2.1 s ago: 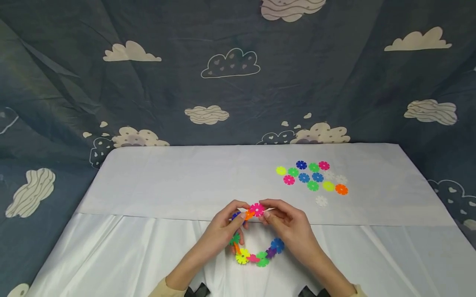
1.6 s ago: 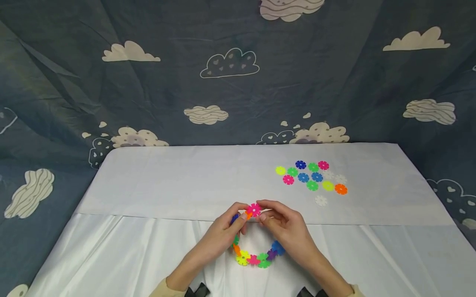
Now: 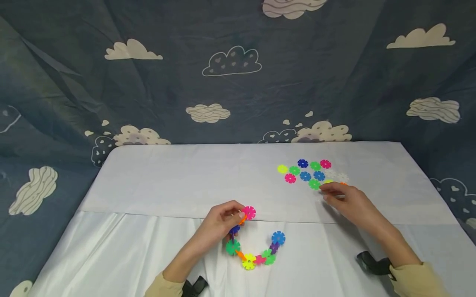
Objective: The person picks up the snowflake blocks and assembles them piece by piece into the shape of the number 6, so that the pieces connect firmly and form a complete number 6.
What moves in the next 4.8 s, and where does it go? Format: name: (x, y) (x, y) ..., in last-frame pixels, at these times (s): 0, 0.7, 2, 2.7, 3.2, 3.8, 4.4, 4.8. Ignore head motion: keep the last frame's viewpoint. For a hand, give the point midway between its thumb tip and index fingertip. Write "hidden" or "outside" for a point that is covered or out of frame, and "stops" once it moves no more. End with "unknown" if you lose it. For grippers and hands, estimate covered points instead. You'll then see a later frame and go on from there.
white snowflake block: (323, 200) (323, 200) (271, 209) (258, 211) (257, 211) (254, 211) (254, 211) hidden
right hand: (326, 193) (326, 201) (277, 208) (266, 214) (264, 214) (262, 214) (279, 207) (316, 197)

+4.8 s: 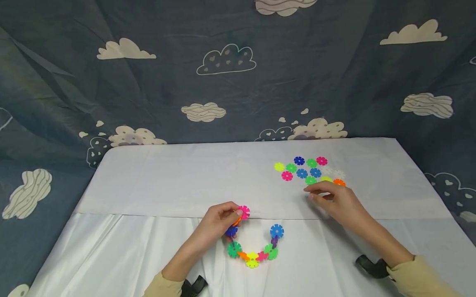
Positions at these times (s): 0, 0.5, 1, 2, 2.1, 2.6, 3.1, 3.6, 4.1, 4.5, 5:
orange snowflake block: (339, 182) (339, 183) (339, 187) (285, 203) (279, 204) (265, 209) (264, 210) (265, 210) (264, 210) stops
right hand: (313, 195) (344, 183) (340, 188) (288, 201) (283, 202) (272, 209) (272, 210) (273, 211) (269, 212) stops

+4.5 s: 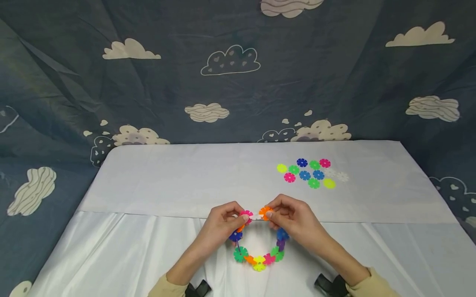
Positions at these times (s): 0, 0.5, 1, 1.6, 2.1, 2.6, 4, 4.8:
white snowflake block: (256, 216) (254, 217) (254, 216) (250, 215) (246, 217) (243, 220) (236, 219) (237, 220)
orange snowflake block: (266, 213) (263, 212) (263, 209) (259, 210) (252, 212) (249, 214) (243, 211) (243, 212)
green snowflake block: (314, 183) (314, 183) (314, 183) (314, 183) (313, 185) (309, 194) (254, 210) (253, 211)
right hand: (272, 212) (270, 212) (270, 206) (313, 190) (318, 185) (312, 195) (264, 209) (261, 213)

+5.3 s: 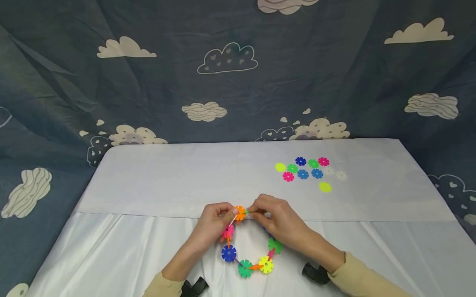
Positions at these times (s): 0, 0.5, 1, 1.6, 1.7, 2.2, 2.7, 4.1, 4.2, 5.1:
right hand: (256, 215) (258, 213) (274, 209) (276, 220) (274, 220) (270, 218) (272, 216) (304, 209) (311, 207) (298, 208)

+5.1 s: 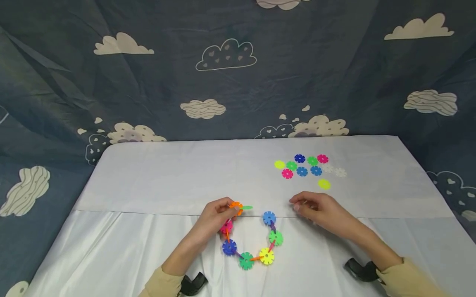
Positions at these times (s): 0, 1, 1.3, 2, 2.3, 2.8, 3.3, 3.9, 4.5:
yellow snowflake block: (324, 184) (324, 184) (324, 184) (324, 184) (324, 184) (324, 184) (324, 184) (324, 183) (307, 191)
right hand: (297, 205) (269, 213) (266, 212) (265, 209) (266, 206) (278, 210) (313, 198) (328, 184) (312, 190)

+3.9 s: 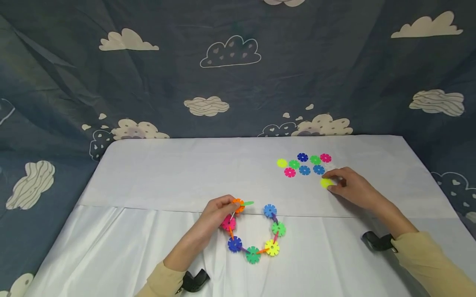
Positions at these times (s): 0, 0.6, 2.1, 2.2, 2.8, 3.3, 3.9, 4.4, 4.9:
orange snowflake block: (238, 205) (240, 206) (241, 210) (239, 210) (233, 210) (232, 211) (229, 208) stops
green snowflake block: (248, 203) (250, 205) (251, 209) (248, 209) (241, 206) (240, 208) (238, 204) stops
yellow snowflake block: (326, 182) (310, 190) (260, 208) (257, 207) (249, 205) (249, 207) (247, 202) (247, 200) (245, 197)
pink snowflake block: (289, 172) (289, 172) (289, 172) (289, 172) (289, 172) (290, 175) (282, 189) (260, 201) (254, 198)
right hand: (331, 183) (315, 188) (264, 204) (266, 199) (296, 174) (296, 176) (288, 189) (268, 206) (262, 205)

